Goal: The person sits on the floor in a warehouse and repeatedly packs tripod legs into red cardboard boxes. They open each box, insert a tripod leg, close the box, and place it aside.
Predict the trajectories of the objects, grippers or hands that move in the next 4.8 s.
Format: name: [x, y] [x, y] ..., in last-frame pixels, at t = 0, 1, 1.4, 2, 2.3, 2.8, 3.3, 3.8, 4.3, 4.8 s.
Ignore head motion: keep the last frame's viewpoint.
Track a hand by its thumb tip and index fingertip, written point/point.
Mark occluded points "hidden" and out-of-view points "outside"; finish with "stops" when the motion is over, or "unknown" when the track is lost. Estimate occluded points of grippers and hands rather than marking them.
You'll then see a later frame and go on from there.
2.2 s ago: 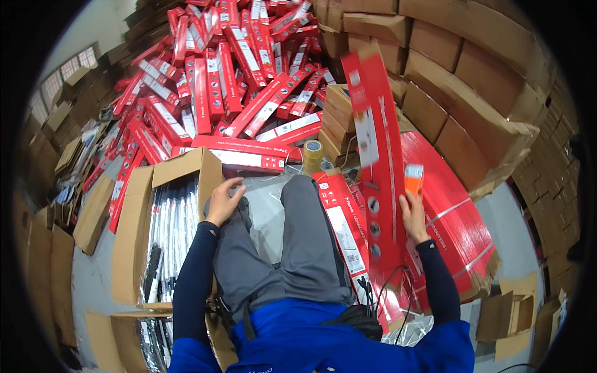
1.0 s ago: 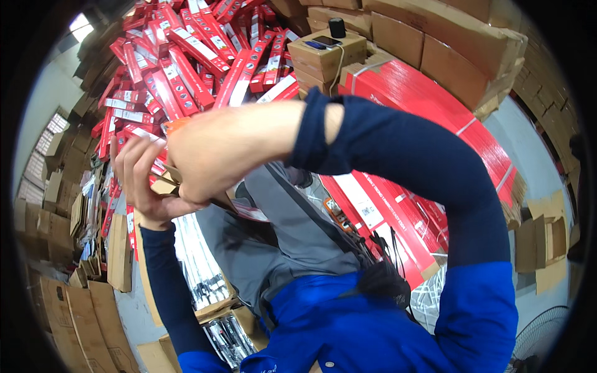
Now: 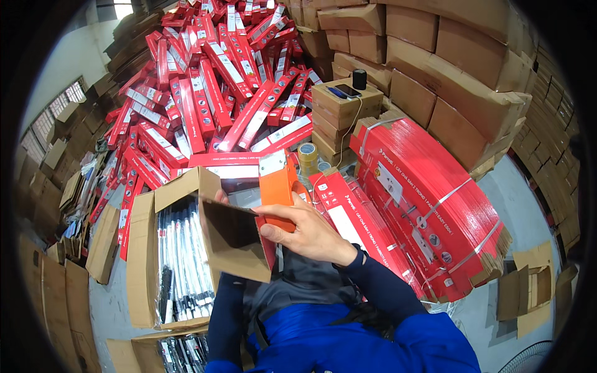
orange tape dispenser: [277, 186] [248, 251] [255, 259] [319, 240] [328, 228] [278, 175] [296, 197] [310, 214] [307, 221] [301, 201]
long red cardboard box: [241, 238] [255, 271] [258, 276] [268, 251] [275, 247] [213, 290] [354, 162] [272, 202] [268, 213] [272, 225]
plastic-wrapped pole with black head: [166, 289] [166, 289] [166, 289] [166, 289] [166, 289] [166, 289] [166, 289] [166, 289] [168, 281] [183, 250]
left hand: [205, 209]/[206, 192] [200, 270]/[239, 231] [217, 249]/[234, 259] [249, 239]/[255, 233] [249, 243]/[252, 224] [207, 266]/[205, 242] [260, 245]/[272, 228] [280, 243]/[223, 209] [181, 288]/[161, 281] [195, 256]/[178, 259]
right hand: [260, 235]/[259, 210] [266, 270]/[243, 211] [267, 278]/[247, 236] [329, 246]/[311, 223] [314, 224]/[313, 216] [269, 193]/[294, 162] [367, 179]/[363, 154] [301, 230]/[302, 205] [297, 228]/[296, 210] [298, 227]/[296, 212]

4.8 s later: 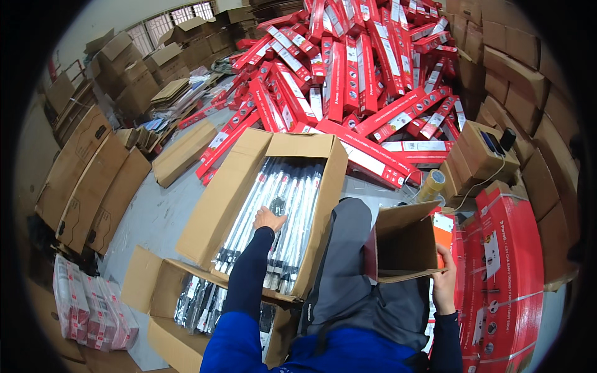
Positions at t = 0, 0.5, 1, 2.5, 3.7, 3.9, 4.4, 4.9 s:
orange tape dispenser: [442, 238] [442, 167] [414, 166] [447, 241] [460, 233] [456, 236] [455, 232] [484, 228]
long red cardboard box: [403, 244] [411, 240] [400, 254] [407, 267] [415, 261] [416, 257] [412, 258] [411, 266]
plastic-wrapped pole with black head: [277, 207] [243, 131] [541, 164] [427, 277] [432, 305] [422, 273] hidden hidden
left hand: [285, 218]/[264, 211] [253, 168]/[253, 152] [373, 47]/[386, 33] [378, 214]/[390, 176] [415, 272]/[427, 254] [392, 321]/[403, 257] [403, 263]/[392, 224] [400, 278]/[395, 258]
right hand: [427, 261]/[431, 244] [429, 207]/[421, 188] [423, 172]/[398, 188] [431, 274]/[427, 249] [441, 261]/[437, 246] [439, 261]/[433, 243] [432, 253]/[434, 235] [488, 252]/[499, 198]

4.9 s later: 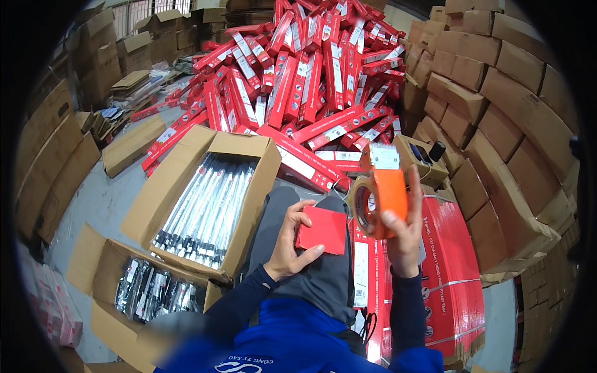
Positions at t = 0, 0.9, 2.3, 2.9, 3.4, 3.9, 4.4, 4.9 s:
orange tape dispenser: [383, 194] [347, 234] [352, 189] [386, 231] [392, 283] [383, 294] [393, 295] [406, 300]
long red cardboard box: [322, 230] [305, 232] [294, 206] hidden hidden hidden hidden hidden
long red cardboard box: [369, 280] [369, 280] [369, 280] [369, 280] [369, 280] [369, 280] [369, 280] [379, 265]
left hand: [312, 240]/[307, 223] [281, 218]/[280, 238] [307, 252]/[264, 179] [193, 190]/[185, 23] [216, 226]/[201, 112] [219, 202]/[223, 99] [204, 179]/[217, 92] [230, 208]/[231, 197]
right hand: [387, 211]/[399, 173] [355, 242]/[352, 219] [344, 191]/[369, 187] [381, 234]/[389, 224] [378, 288]/[379, 285] [351, 306]/[371, 300] [360, 304]/[382, 297] [377, 302]/[393, 305]

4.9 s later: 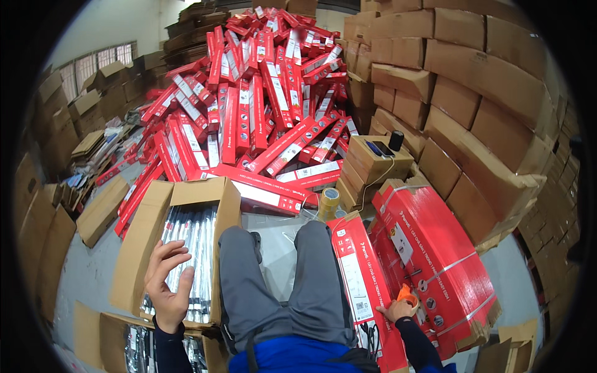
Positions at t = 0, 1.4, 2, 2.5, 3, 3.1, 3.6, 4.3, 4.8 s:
orange tape dispenser: [407, 297] [324, 182] [322, 167] [326, 221] [325, 219] [333, 211] [298, 280] [336, 285] [335, 250]
long red cardboard box: [362, 280] [287, 223] [301, 225] [286, 265] [285, 272] [283, 276] [271, 297] [283, 282] [282, 281]
left hand: [189, 270]/[187, 260] [327, 258]/[306, 211] [299, 311]/[282, 263] [297, 293]/[281, 258] [273, 269]/[270, 255] [270, 274]/[270, 265] [230, 267]/[271, 259] [273, 265]/[278, 256] [279, 283]/[269, 254]
right hand: [377, 308]/[395, 304] [318, 223]/[316, 213] [314, 208]/[315, 201] [299, 258]/[307, 242] [317, 241]/[334, 198] [338, 229]/[351, 183] [310, 303]/[288, 254] [352, 291]/[336, 265] [335, 246]/[338, 237]

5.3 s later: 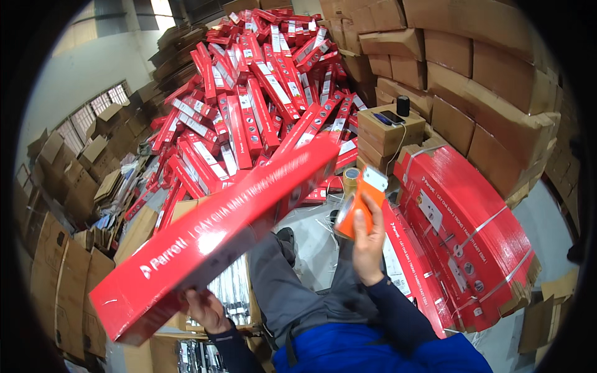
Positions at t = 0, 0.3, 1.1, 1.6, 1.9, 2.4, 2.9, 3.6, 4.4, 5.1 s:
orange tape dispenser: [362, 205] [367, 214] [376, 229] [373, 235] [366, 241] [359, 220] [357, 216] [304, 168] [293, 172] [336, 213]
long red cardboard box: [219, 233] [379, 200] [343, 233] [340, 229] [332, 236] [323, 239] [350, 270] [308, 240] [306, 251] [313, 261]
plastic-wrapped pole with black head: hidden hidden hidden hidden hidden hidden [202, 264] [146, 207] [257, 170] [320, 257]
plastic-wrapped black head with white label: hidden hidden hidden [264, 361] outside [180, 307] [228, 273] stops
left hand: [192, 295]/[183, 274] [283, 261]/[299, 246] [201, 313]/[193, 309] [272, 361]/[248, 359] [266, 364]/[248, 361] [170, 298]/[176, 295] [209, 275]/[195, 272] [154, 234]/[154, 220] [288, 231]/[248, 176] [323, 287]/[298, 254]
right hand: [354, 215]/[364, 195] [432, 207]/[418, 197] [378, 216]/[367, 212] [370, 224]/[364, 218] [363, 235]/[359, 225] [356, 238]/[353, 227] [358, 245]/[361, 232] [310, 207]/[304, 194] [286, 185]/[294, 200] [323, 255]/[329, 236]

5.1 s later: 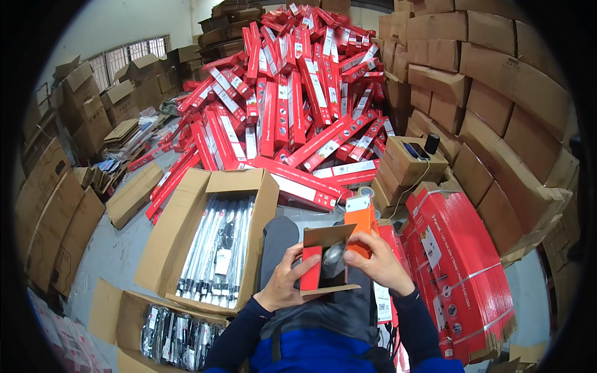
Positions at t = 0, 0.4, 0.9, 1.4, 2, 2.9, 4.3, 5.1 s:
orange tape dispenser: [360, 224] [352, 223] [359, 220] [332, 253] [358, 261] [363, 267] [408, 293] [434, 301]
long red cardboard box: [326, 263] [315, 259] [320, 265] [309, 277] [317, 265] [306, 269] hidden hidden
long red cardboard box: hidden hidden hidden hidden hidden hidden [409, 311] [413, 290]
left hand: [326, 291]/[318, 252] [302, 266]/[289, 242] [318, 277]/[311, 259] [278, 255]/[308, 240] [285, 264]/[281, 274] [288, 263]/[293, 250] [292, 226]/[283, 218] [294, 221]/[287, 217]
right hand: [338, 260]/[345, 243] [332, 255]/[335, 234] [357, 256]/[340, 246] [344, 271]/[328, 230] [361, 269]/[353, 243] [357, 255]/[356, 253] [380, 302]/[395, 297] [416, 306]/[423, 312]

